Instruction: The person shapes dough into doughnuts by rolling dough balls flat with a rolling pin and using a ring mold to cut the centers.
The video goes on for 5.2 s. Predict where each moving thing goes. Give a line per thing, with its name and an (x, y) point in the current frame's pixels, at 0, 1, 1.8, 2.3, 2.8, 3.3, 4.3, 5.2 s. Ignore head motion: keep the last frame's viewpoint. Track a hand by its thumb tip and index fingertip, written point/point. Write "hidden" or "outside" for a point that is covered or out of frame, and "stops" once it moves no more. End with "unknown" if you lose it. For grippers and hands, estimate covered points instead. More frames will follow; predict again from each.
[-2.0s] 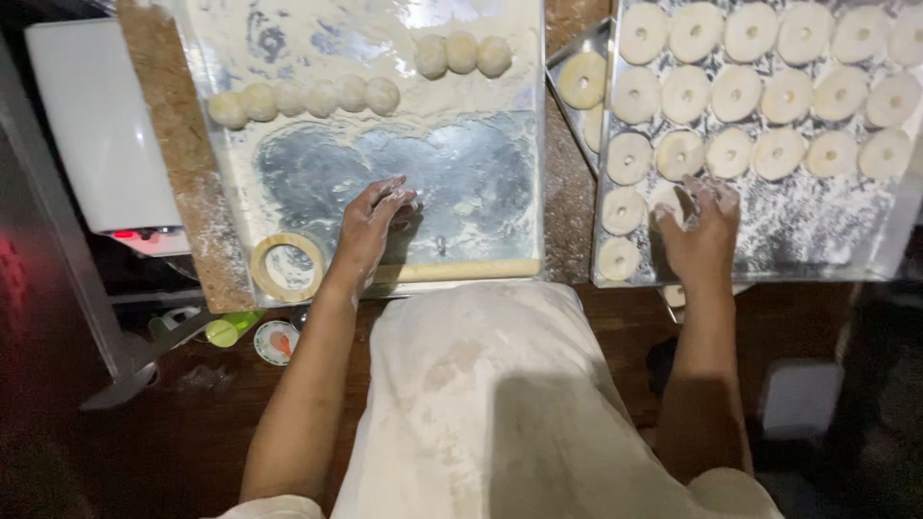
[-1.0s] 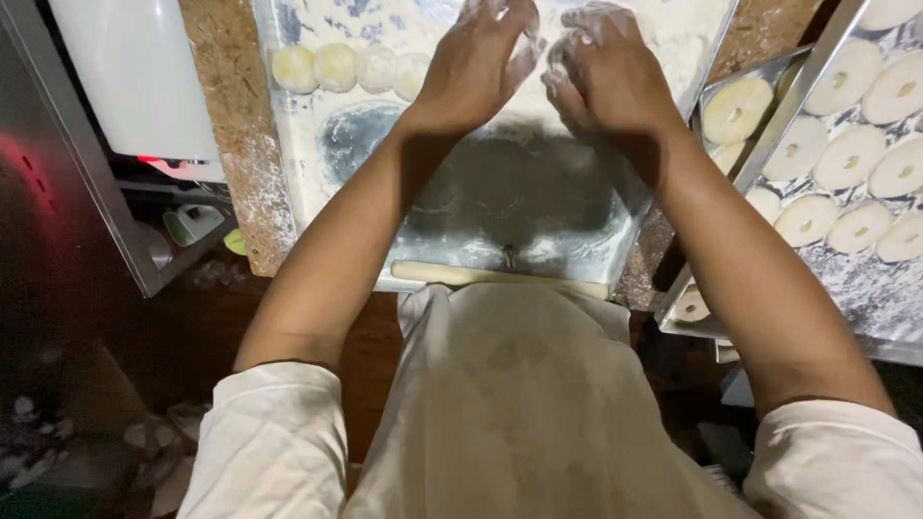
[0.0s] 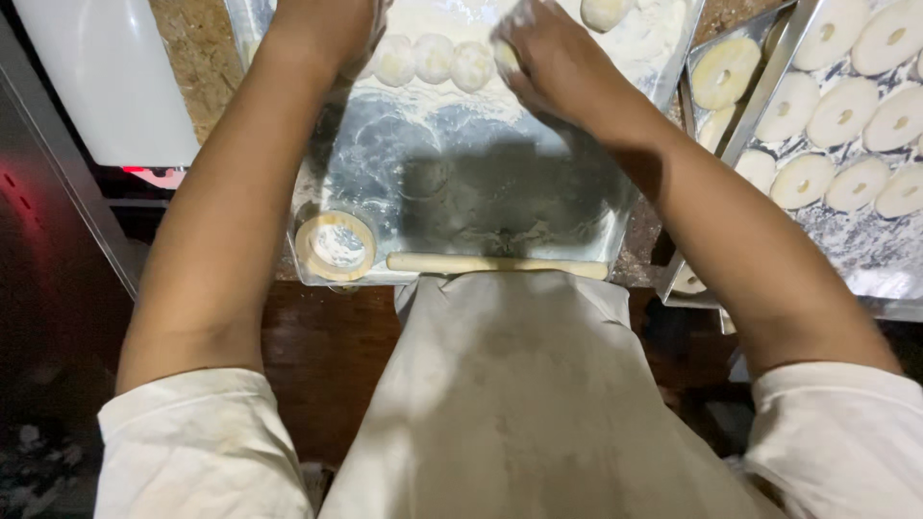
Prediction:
round dough piece: hidden (437, 192) (413, 193) (415, 212) (412, 222) (434, 187) hidden (400, 198)
round dough piece: (508, 55) (494, 167) (494, 167) (494, 167) (494, 167) (494, 167) (494, 167) (478, 196)
round dough piece: (606, 10) (606, 10) (624, 51) (571, 91) (543, 106) (577, 160) (570, 169) (539, 197)
left hand: (485, 31)/outside (448, 242)/(457, 209) (421, 224)/(424, 192) (417, 251)/(414, 215) (413, 267)/(403, 232) (446, 220)/(450, 192) (434, 250)/(447, 208) (476, 228)/(497, 207)
right hand: (519, 84)/(504, 56) (561, 97)/(603, 53) (598, 85)/(605, 57) (553, 132)/(546, 104) (518, 158)/(517, 116) (502, 230)/(520, 191) (547, 220)/(558, 167) (547, 231)/(533, 195)

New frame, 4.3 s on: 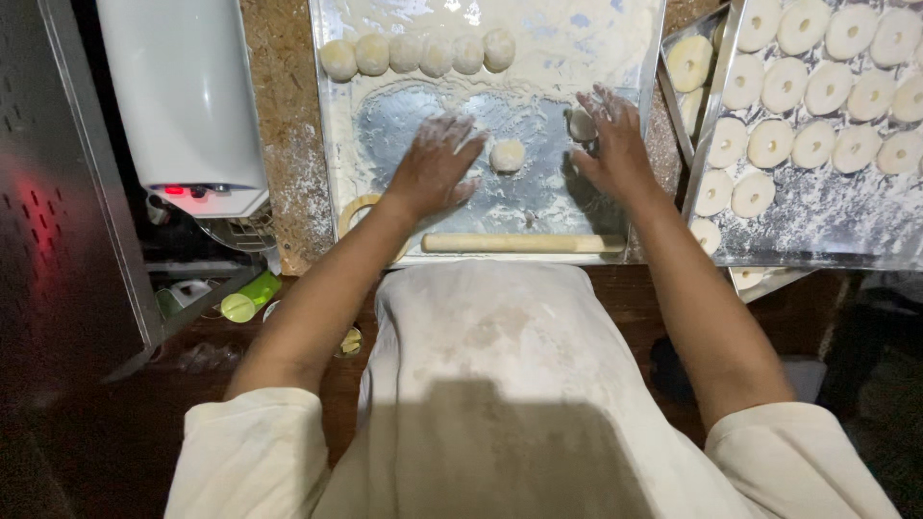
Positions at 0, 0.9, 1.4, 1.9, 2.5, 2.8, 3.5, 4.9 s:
wooden rolling pin: (519, 244) (519, 244) (519, 244) (519, 244) (519, 244) (519, 244) (519, 220) (509, 131)
round dough piece: (583, 124) (556, 158) (562, 155) (563, 156) (565, 155) (571, 150) stops
left hand: (476, 192)/(487, 148) (511, 171)/(528, 150) (457, 173)/(468, 135) (447, 173)/(463, 141) (448, 175)/(462, 141) (451, 189)/(436, 126) (466, 218)/(454, 218) (495, 68)/(458, 29)
right hand: (571, 161)/(577, 110) (568, 184)/(554, 149) (575, 187)/(565, 151) (577, 184)/(566, 148) (577, 186)/(570, 148) (592, 203)/(617, 148) (592, 246)/(598, 212) (577, 89)/(620, 47)

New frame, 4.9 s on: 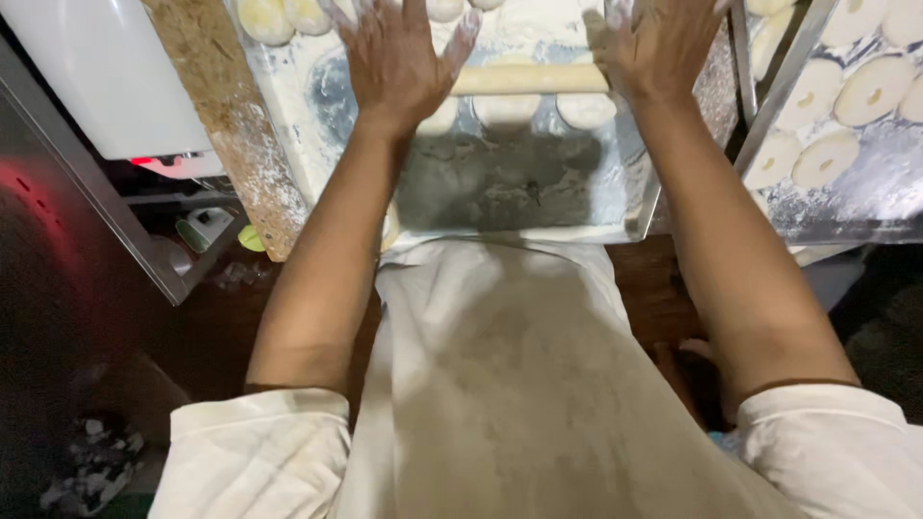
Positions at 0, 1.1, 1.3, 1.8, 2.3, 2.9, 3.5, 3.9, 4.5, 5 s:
wooden rolling pin: (512, 79) (516, 121) (500, 173) (511, 225) (511, 225) (511, 225) (518, 174) (520, 114) (514, 176) (509, 217)
wooden ring mold: (357, 222) (357, 222) (357, 222) (357, 222) (357, 222) (357, 222) (357, 222) (357, 222) (357, 222) (345, 193)
round dough piece: (433, 112) (433, 112) (433, 112) (444, 131) (427, 134) stops
round dough piece: (506, 101) (506, 101) (506, 101) (502, 133) (498, 160) (521, 169) (505, 196) stops
round dough piece: (586, 105) (586, 105) (586, 105) (586, 105) (582, 138) (589, 155) (584, 195) stops
left hand: (478, 36)/outside (484, 177)/(441, 100) (460, 233)/(438, 172) (433, 156)/(426, 139) (428, 175)/(409, 135) (514, 199)/(534, 162) (440, 221)/(450, 186) (489, 174)/(440, 81) (473, 283)/(436, 203) (389, 262)/(327, 205)
right hand: (603, 33)/outside (578, 160)/(628, 98) (560, 204)/(590, 148) (515, 151)/(520, 131) (592, 171)/(600, 131) (601, 171)/(618, 141) (614, 215)/(614, 176) (566, 152)/(644, 79) (572, 250)/(611, 199) (580, 240)/(590, 245)

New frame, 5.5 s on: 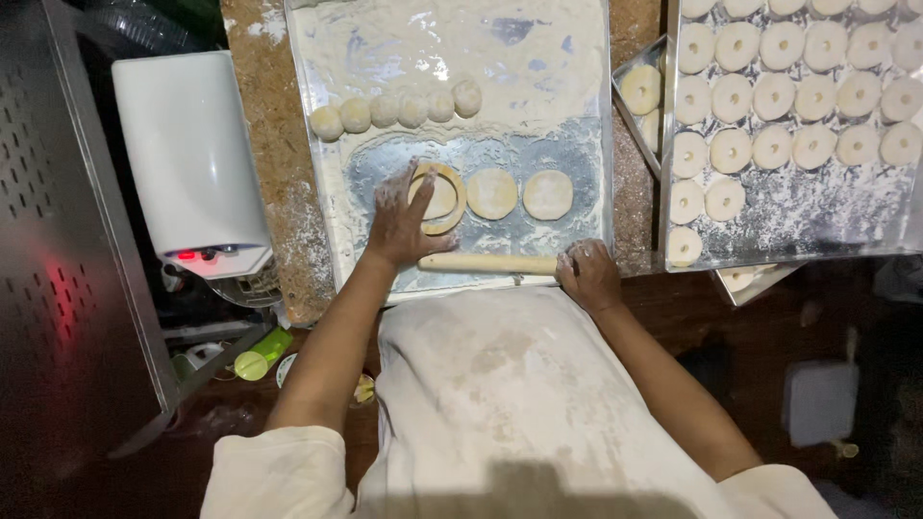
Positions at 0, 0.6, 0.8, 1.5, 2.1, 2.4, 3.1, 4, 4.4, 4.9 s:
wooden rolling pin: (502, 264) (499, 269) (499, 272) (496, 291) (505, 258) (496, 291) (497, 255) (499, 307) (499, 254) (501, 249)
wooden ring mold: (431, 199) (396, 202) (391, 178) (409, 199) (402, 172) (407, 213) (385, 166) (418, 221) (401, 172) (407, 163)
round dough piece: (434, 198) (397, 201) (392, 177) (410, 199) (396, 167) (409, 219) (376, 161) (419, 217) (394, 169) (400, 158)
left hand: (457, 245)/(433, 173) (432, 226)/(383, 183) (434, 214)/(386, 166) (436, 237)/(390, 201) (437, 215)/(379, 184) (431, 230)/(381, 196) (423, 187)/(366, 161) (443, 222)/(390, 191) (434, 213)/(379, 178) (442, 186)/(386, 149)
right hand: (563, 266)/(571, 266) (558, 259)/(564, 259) (559, 257)/(565, 259) (558, 285)/(566, 282) (562, 266)/(569, 260) (557, 274)/(567, 270) (553, 250)/(562, 247) (557, 273)/(568, 269) (558, 258)/(567, 255) (564, 241)/(573, 240)

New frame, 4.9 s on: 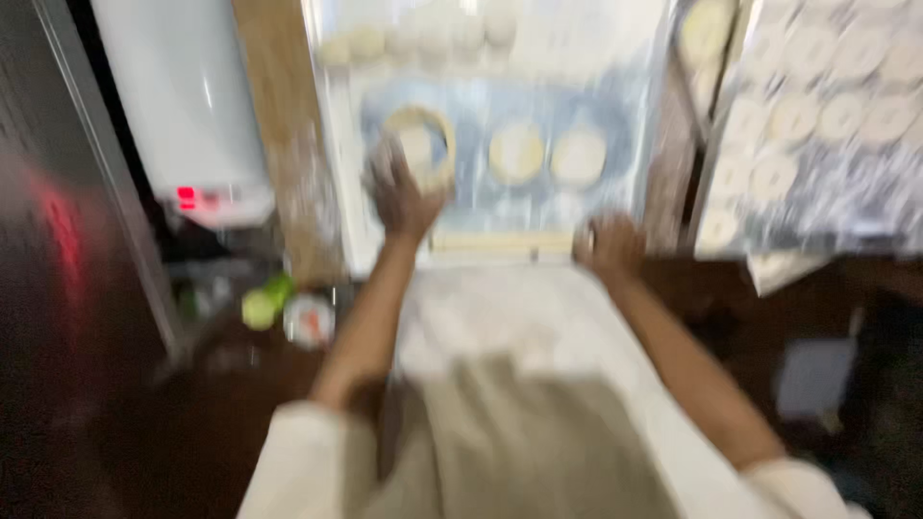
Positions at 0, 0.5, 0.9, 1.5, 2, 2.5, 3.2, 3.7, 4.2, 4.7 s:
wooden rolling pin: (516, 241) (506, 254) (512, 266) (522, 269) (511, 278) (521, 235) (545, 265) (530, 293) (549, 259) (538, 285)
wooden ring mold: (417, 148) (411, 161) (455, 186) (476, 184) (489, 198) (471, 126) (534, 197) (546, 220) (560, 155) (540, 210)
round dough piece: (411, 147) (402, 167) stops
round dough piece: (516, 151) (516, 151) (516, 151) (492, 183) (510, 201) (499, 109) (523, 160) stops
round dough piece: (578, 157) (578, 157) (578, 157) (578, 157) (578, 157) (578, 157) (578, 157) (564, 225) (584, 150) (547, 203)
left hand: (456, 176)/(396, 136) (445, 196)/(384, 162) (482, 225)/(449, 180) (507, 222)/(489, 165) (516, 215)/(497, 151) (516, 205)/(491, 144) (557, 237)/(546, 181) (572, 224)/(569, 168) (585, 227)/(581, 167) (582, 225)/(572, 166)
right hand: (585, 236)/(595, 236) (576, 257)/(584, 253) (577, 257)/(586, 255) (576, 261)/(585, 261) (581, 247)/(591, 247) (577, 257)/(586, 252) (580, 258)/(592, 260) stops

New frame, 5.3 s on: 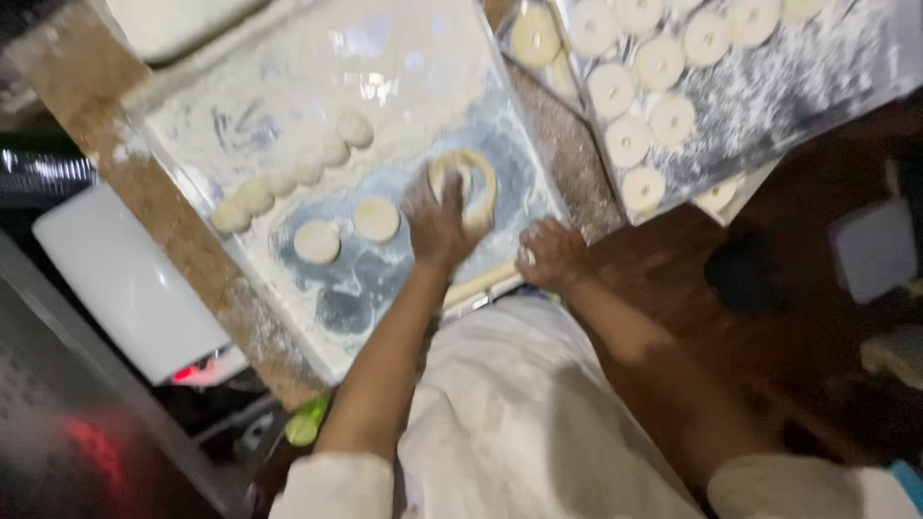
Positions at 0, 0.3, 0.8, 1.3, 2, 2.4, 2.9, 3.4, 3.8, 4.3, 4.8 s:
wooden rolling pin: (492, 277) (492, 254) (474, 262) (480, 285) (479, 274) stops
wooden ring mold: (460, 189) (485, 165) (377, 186) (397, 208) (343, 317) stops
round dough piece: (376, 219) (376, 219) (375, 194) (402, 177) stops
round dough piece: (453, 185) (495, 171) (462, 143) stops
small metal hole cutter: (489, 296) (489, 296) (489, 296) (489, 296) (416, 306) (367, 281) (285, 260) (287, 247) (367, 216) (400, 170) (455, 151)
left hand: (507, 208)/(474, 160) (515, 219)/(485, 170) (428, 219)/(359, 190) (441, 229)/(368, 202) (414, 318)/(395, 292) (371, 279)/(380, 262) (287, 259)/(301, 247) (292, 246)/(307, 240) (363, 212)/(382, 206) (401, 174)/(416, 175) (442, 156)/(460, 154)
right hand: (522, 246)/(527, 242) (518, 248)/(526, 245) (522, 241)/(528, 235) (519, 254)/(529, 255) (452, 300)/(450, 287) (417, 273)/(417, 260) (446, 293)/(454, 285) (448, 282)/(448, 273) (495, 250)/(506, 249) (501, 240)/(509, 246) (505, 241)/(514, 245)

